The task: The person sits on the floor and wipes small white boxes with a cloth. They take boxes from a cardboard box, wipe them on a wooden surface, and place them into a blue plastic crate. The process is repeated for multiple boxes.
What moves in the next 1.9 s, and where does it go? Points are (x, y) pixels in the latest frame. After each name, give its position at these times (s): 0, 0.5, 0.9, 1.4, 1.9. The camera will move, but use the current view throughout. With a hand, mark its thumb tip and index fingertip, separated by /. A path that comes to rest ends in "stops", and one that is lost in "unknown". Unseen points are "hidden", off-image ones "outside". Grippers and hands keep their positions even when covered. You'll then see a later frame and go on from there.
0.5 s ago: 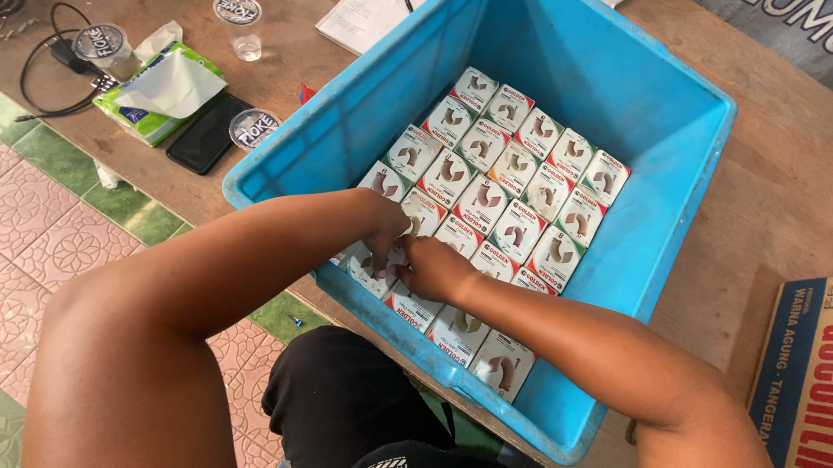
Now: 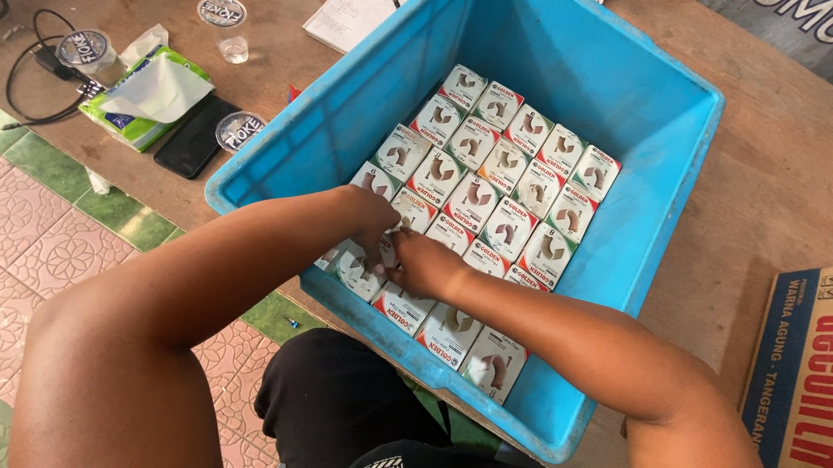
left hand: (381, 275)/(389, 228) (441, 254)/(444, 156) (622, 381)/(683, 221) (713, 454)/(771, 352) (621, 423)/(645, 365)
right hand: (387, 277)/(393, 240) (435, 249)/(435, 173) (631, 360)/(653, 263) (732, 462)/(756, 387) (626, 443)/(639, 384)

